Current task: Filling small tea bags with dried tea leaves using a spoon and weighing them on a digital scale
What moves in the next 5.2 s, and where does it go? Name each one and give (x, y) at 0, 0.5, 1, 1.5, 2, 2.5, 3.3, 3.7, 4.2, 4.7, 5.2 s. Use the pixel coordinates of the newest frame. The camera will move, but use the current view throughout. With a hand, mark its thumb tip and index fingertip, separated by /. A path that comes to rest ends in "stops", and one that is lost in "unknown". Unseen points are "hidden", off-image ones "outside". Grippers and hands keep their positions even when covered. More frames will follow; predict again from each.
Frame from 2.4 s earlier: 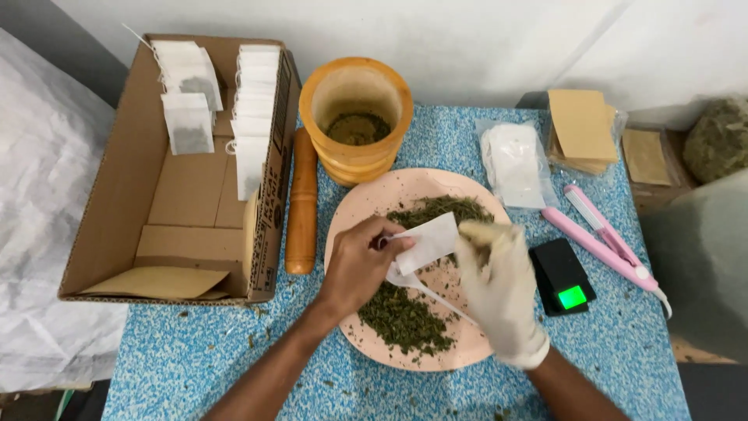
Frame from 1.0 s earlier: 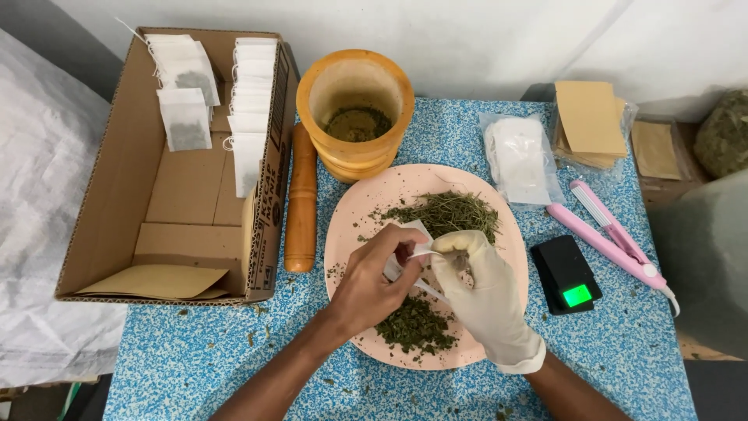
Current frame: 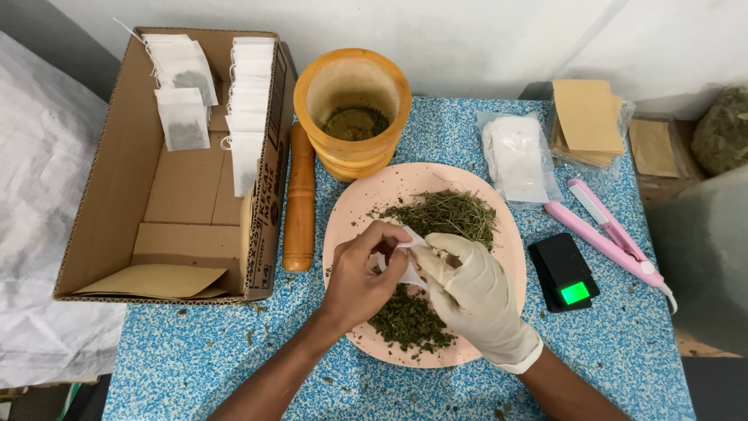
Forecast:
white drawstring tea bag: (407, 248) (408, 249) (426, 247) (425, 246) (419, 251) (418, 255) (409, 270) (407, 270) (419, 260) (423, 265) (430, 267)
left hand: (403, 251)/(409, 241) (398, 248)/(416, 224) (414, 248)/(421, 250) (410, 246)/(417, 251) (420, 254)/(420, 244) (415, 247)/(412, 248) (423, 260)/(420, 244) (406, 245)/(415, 221) (435, 284)/(434, 235) (419, 284)/(435, 243) (409, 269)/(435, 249)
right hand: (440, 267)/(417, 246) (431, 259)/(431, 253) (427, 253)/(439, 244) (425, 256)/(433, 240) (429, 248)/(427, 249) (425, 259)/(425, 257) (424, 273)/(419, 269) (426, 267)/(421, 272) (444, 252)/(427, 265) (437, 257)/(424, 248) (431, 260)/(431, 252)

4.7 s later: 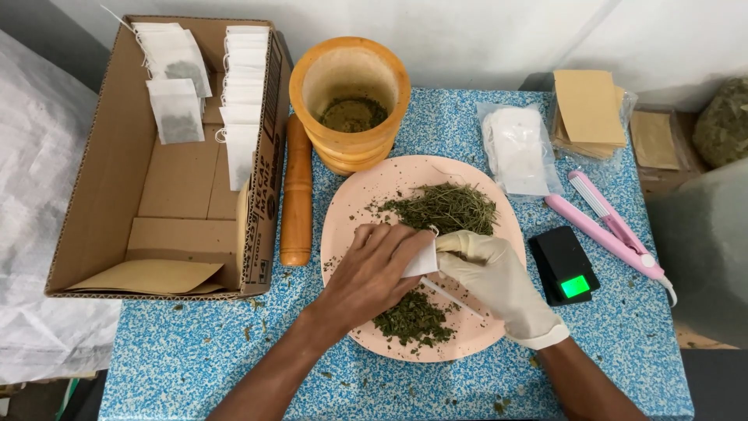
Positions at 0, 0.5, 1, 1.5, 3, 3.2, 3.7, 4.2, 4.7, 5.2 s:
white drawstring tea bag: (422, 258) (429, 261) (433, 265) (429, 272) (428, 251) (428, 250) (421, 239) (420, 232) (424, 244) (423, 257)
left hand: (418, 278)/(434, 236) (407, 263)/(434, 243) (406, 253)/(432, 242) (413, 254)/(432, 240) (426, 267)/(433, 229) (427, 266)/(431, 234) (424, 261)/(413, 221) (387, 222)/(387, 235) (434, 266)/(419, 216) (416, 270)/(427, 236)
right hand: (436, 251)/(423, 242) (430, 254)/(430, 246) (431, 253)/(430, 249) (426, 255)/(425, 259) (422, 251)/(420, 242) (420, 250)/(420, 241) (438, 236)/(434, 230) (439, 233)/(440, 221) (431, 244)/(428, 238) (414, 254)/(412, 243)

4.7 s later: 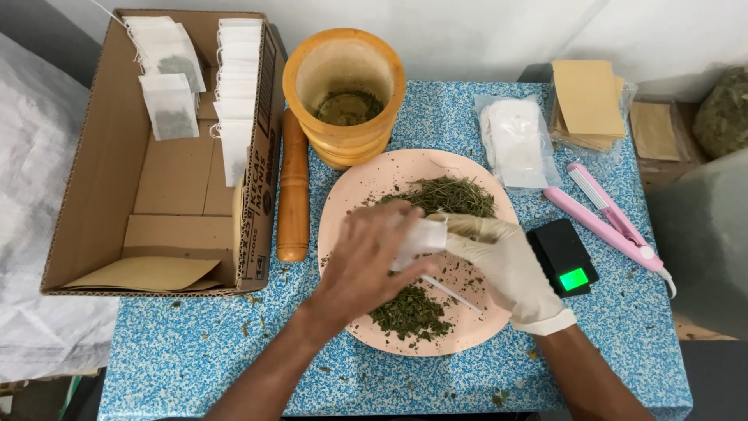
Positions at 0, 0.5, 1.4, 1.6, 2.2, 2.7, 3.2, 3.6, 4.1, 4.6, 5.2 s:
white drawstring tea bag: (422, 239) (421, 251) (381, 210) (372, 214) (364, 211) (360, 203) (359, 201) (358, 203) (363, 203) (362, 204) (370, 220)
white plastic spoon: (436, 283) (436, 283) (425, 261) (430, 264) (435, 251) (421, 237) (424, 208) (422, 210) (397, 215) (399, 251) (439, 245)
left hand: (432, 261)/(417, 210) (415, 264)/(425, 230) (385, 225)/(386, 186) (380, 227)/(379, 189) (373, 222)/(369, 185) (372, 215)/(365, 178) (374, 208)/(362, 175) (371, 208)/(362, 174) (373, 212)/(364, 176) (375, 212)/(365, 176) (373, 235)/(372, 192)
right hand: (429, 238)/(426, 232) (412, 249)/(410, 238) (440, 277)/(430, 266) (455, 260)/(425, 258) (457, 251)/(440, 258) (435, 246)/(421, 224) (441, 211)/(426, 194) (441, 222)/(430, 210) (418, 217)/(420, 241) (417, 245)/(405, 246) (464, 242)/(444, 236)

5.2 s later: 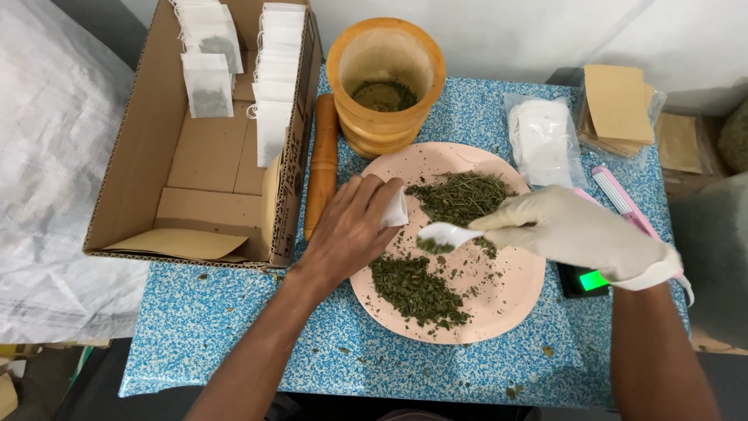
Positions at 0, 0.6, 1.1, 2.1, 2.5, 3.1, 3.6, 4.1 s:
white drawstring tea bag: (395, 209) (411, 238) (402, 233) (397, 217) (392, 217) (397, 220) (406, 233) (409, 233)
white plastic spoon: (470, 234) (449, 229) (446, 214) (455, 221) (477, 216) (470, 233) (473, 210) (457, 211)
left hand: (396, 225)/(401, 182) (411, 245)/(423, 210) (403, 229)/(412, 206) (420, 224)/(404, 191) (428, 228)/(404, 185) (421, 217)/(411, 184) (414, 230)/(419, 196) (428, 236)/(426, 196)
right hand: (489, 236)/(469, 229) (463, 226)/(445, 223) (478, 227)/(454, 184) (510, 242)/(484, 254) (510, 200)/(487, 204) (505, 199)/(483, 213) (525, 180)/(494, 191) (483, 193)/(464, 198)

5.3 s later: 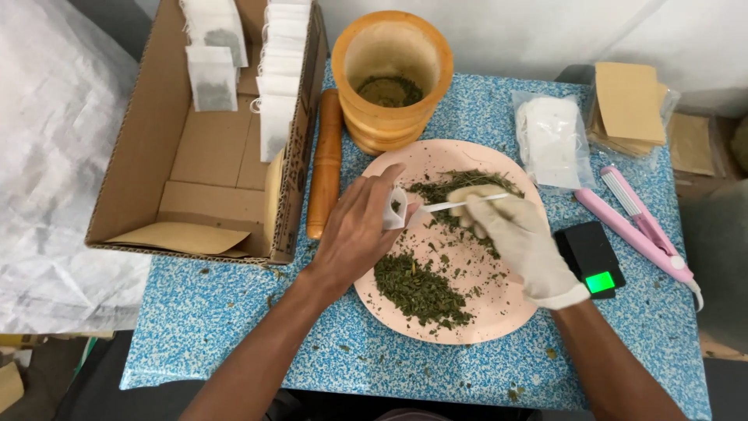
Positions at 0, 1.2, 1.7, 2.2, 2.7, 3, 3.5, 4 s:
white drawstring tea bag: (395, 209) (395, 210) (403, 225) (409, 230) (399, 217) (397, 215) (397, 215) (417, 234)
white plastic spoon: (445, 206) (442, 241) (487, 213) (445, 236) (491, 214) (454, 249) (446, 278) (447, 274)
left hand: (417, 207)/(406, 168) (415, 212)/(401, 169) (420, 236)/(415, 182) (433, 247)/(424, 182) (428, 232)/(408, 176) (429, 235)/(406, 177) (429, 235)/(404, 175) (436, 258)/(430, 195)
right hand: (471, 198)/(450, 200) (474, 212)/(453, 223) (534, 184)/(525, 188) (468, 236)/(457, 230) (533, 212)/(518, 203) (475, 266)/(471, 249) (479, 360)/(467, 278) (427, 250)/(431, 224)

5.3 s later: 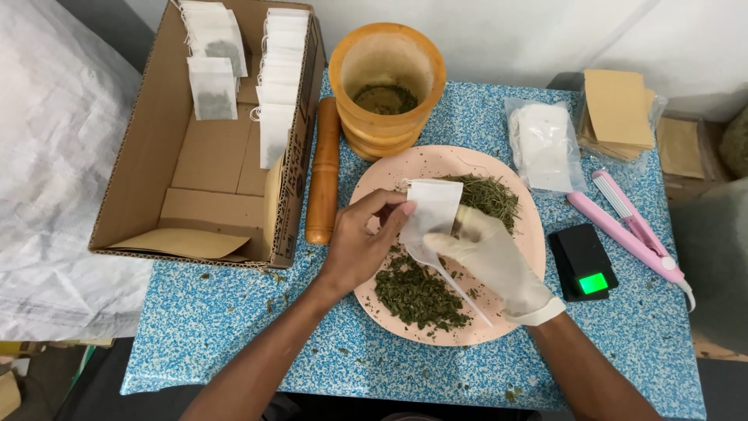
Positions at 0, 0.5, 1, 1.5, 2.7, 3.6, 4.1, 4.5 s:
left hand: (408, 207)/(414, 208) (412, 211)/(415, 217) (409, 213)/(408, 220) (410, 215)/(410, 222) (409, 212)/(406, 223) (431, 235)/(419, 240) (430, 230)/(427, 236) (429, 231)/(428, 240)
right hand: (419, 235)/(422, 215) (420, 233)/(427, 210) (431, 228)/(436, 216) (425, 230)/(429, 222) (419, 248)/(425, 226) (430, 235)/(430, 228) (437, 224)/(438, 221) (437, 227)/(436, 221)

